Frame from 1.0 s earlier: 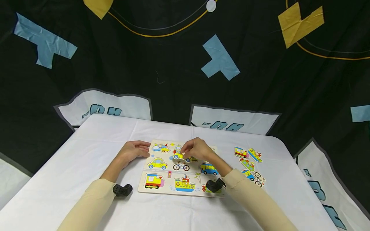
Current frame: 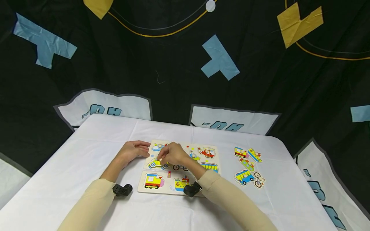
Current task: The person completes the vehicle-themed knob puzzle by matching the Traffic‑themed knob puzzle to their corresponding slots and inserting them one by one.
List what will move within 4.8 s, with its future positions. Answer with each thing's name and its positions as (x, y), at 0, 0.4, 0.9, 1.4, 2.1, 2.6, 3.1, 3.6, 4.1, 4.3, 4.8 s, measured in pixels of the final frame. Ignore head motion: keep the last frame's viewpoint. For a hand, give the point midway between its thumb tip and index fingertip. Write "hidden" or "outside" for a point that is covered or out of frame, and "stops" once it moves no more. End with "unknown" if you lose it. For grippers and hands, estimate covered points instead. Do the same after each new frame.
right hand: (156, 161) (154, 162) (153, 162) (153, 163) (171, 152) (193, 149) (217, 152) (235, 158) (248, 167) (251, 170) (253, 176)

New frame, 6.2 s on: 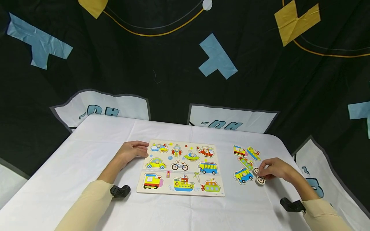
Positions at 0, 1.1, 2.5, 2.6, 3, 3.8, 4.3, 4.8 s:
bicycle puzzle piece: (260, 176) (230, 157) (188, 162) (186, 164) (182, 165) stops
right hand: (254, 172) (221, 155) (181, 161) (179, 162) (175, 164) (173, 165) (178, 161) (194, 156)

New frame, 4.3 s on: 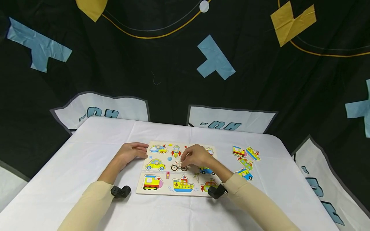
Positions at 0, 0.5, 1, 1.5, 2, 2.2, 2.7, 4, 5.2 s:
blue bus puzzle piece: (245, 175) (245, 175) (245, 175) (245, 175) (245, 175) (243, 176) (243, 176) (228, 167) (208, 169)
right hand: (178, 162) (193, 157) (216, 159) (233, 166) (237, 173) (237, 174) (237, 175) (221, 165) (203, 167)

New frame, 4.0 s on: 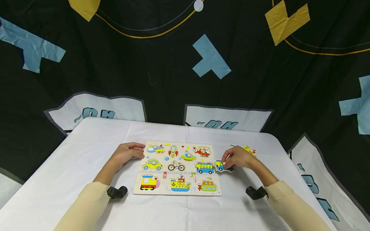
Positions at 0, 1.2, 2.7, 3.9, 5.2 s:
blue bus puzzle piece: (224, 166) (205, 168) stops
right hand: (218, 164) (200, 166) (212, 146) (232, 147) (231, 149)

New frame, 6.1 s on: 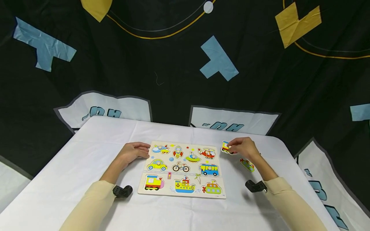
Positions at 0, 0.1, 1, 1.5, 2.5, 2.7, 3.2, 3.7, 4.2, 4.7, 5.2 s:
yellow and red train puzzle piece: (229, 148) (226, 148) (193, 160) (175, 170) (154, 180) stops
right hand: (223, 147) (220, 147) (187, 160) (171, 170) (151, 180) (150, 181) (149, 183) (150, 181) (166, 168) (191, 157) (218, 148)

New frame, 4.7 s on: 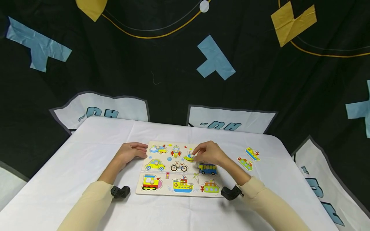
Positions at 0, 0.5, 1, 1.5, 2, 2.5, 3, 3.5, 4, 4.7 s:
yellow and blue ship puzzle piece: (253, 154) (253, 154) (253, 154) (253, 154) (253, 154) (253, 154) (252, 154) (253, 154) (251, 154) (243, 148)
right hand: (189, 157) (216, 148) (236, 143) (244, 144) (248, 149) (248, 151) (248, 152) (248, 152) (248, 151) (238, 145)

